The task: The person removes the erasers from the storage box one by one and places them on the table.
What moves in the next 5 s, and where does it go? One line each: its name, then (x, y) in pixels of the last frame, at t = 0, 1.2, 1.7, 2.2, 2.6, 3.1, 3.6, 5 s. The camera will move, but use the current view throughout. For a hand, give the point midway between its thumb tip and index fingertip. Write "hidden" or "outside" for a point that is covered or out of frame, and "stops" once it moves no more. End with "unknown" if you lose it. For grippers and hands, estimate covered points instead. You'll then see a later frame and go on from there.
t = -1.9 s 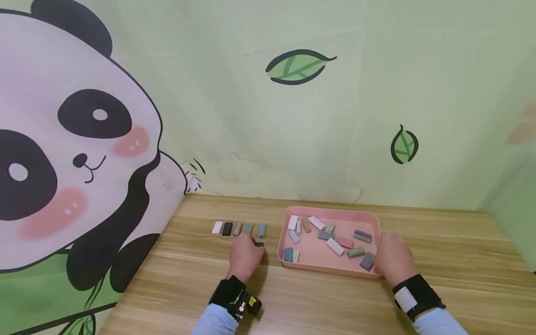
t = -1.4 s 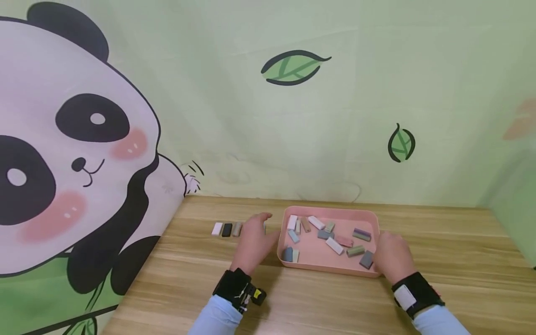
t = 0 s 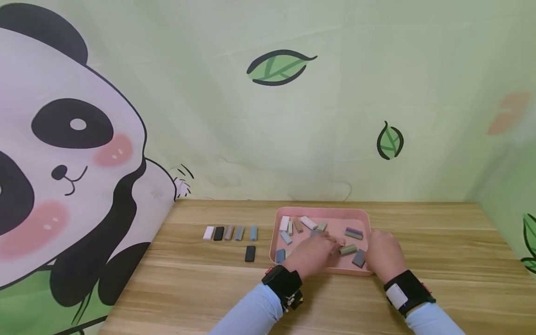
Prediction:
long white eraser: hidden hidden (244, 224) (237, 248) (236, 249) (235, 249) hidden (233, 250)
left hand: (328, 243) (295, 230) (245, 220) (236, 235) (237, 238) (234, 238) (241, 225) (292, 229)

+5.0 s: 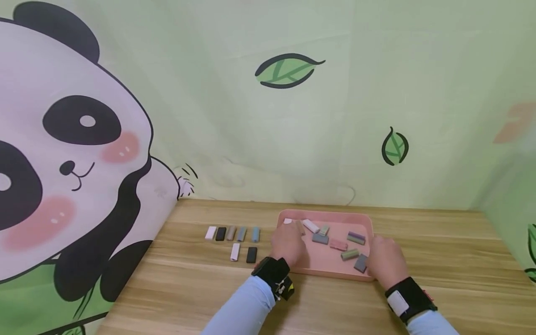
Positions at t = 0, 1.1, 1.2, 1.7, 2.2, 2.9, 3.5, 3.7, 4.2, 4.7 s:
light blue eraser: hidden (293, 236) (286, 231) (247, 224) (226, 236) (225, 246) stops
left hand: (294, 232) (287, 232) (283, 229) (245, 220) (226, 233) (225, 242) (226, 242) (229, 236) (291, 216) (335, 240)

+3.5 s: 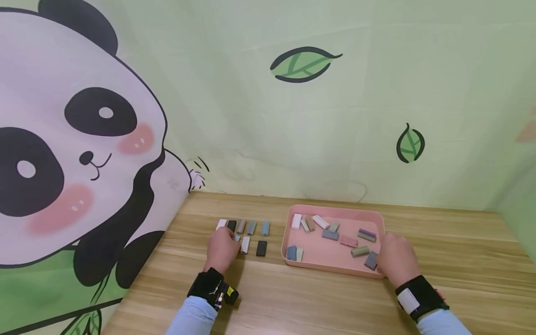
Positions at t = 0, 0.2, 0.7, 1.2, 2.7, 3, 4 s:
pink eraser: (348, 241) (348, 241) (348, 241) (356, 242) hidden hidden (246, 216)
left hand: (236, 235) (239, 230) (301, 212) (346, 237) (337, 246) (331, 245) (246, 211)

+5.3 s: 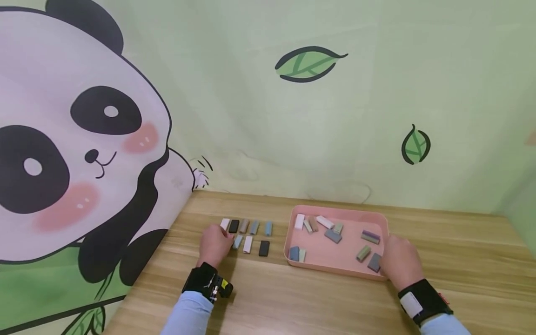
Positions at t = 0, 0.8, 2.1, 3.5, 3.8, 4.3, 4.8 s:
gray-blue eraser: (333, 236) (333, 236) hidden (334, 251) (326, 244) (265, 209) (213, 226)
left hand: (232, 233) (244, 208) (333, 236) (325, 243) (319, 241) (267, 206) (218, 220)

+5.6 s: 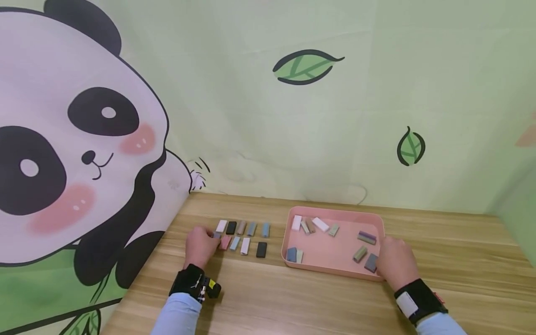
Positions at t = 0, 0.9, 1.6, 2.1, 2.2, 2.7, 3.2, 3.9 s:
purple and green eraser: (367, 237) (367, 237) (367, 237) (361, 235) (361, 235) (363, 233) (406, 214) (404, 233)
left hand: (219, 232) (272, 212) (284, 232) stops
right hand: (369, 248) (372, 246) (352, 226) (349, 230) (350, 230) (347, 228) (387, 210) (389, 229)

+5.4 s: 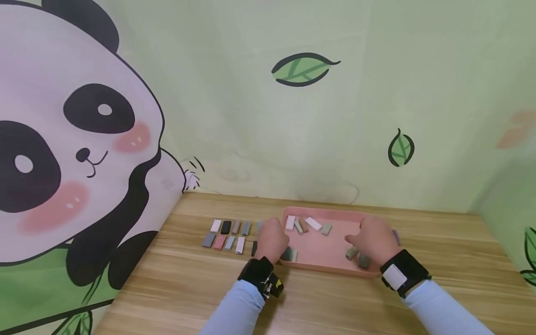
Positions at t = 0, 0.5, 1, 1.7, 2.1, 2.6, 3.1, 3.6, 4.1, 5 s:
green and blue eraser: (352, 251) (345, 253) (342, 245) (388, 220) (410, 234) (408, 235) (410, 237) stops
right hand: (343, 233) (340, 245) (332, 240) (375, 215) (396, 228) (396, 231) (397, 231) (402, 230) (361, 215) (348, 248)

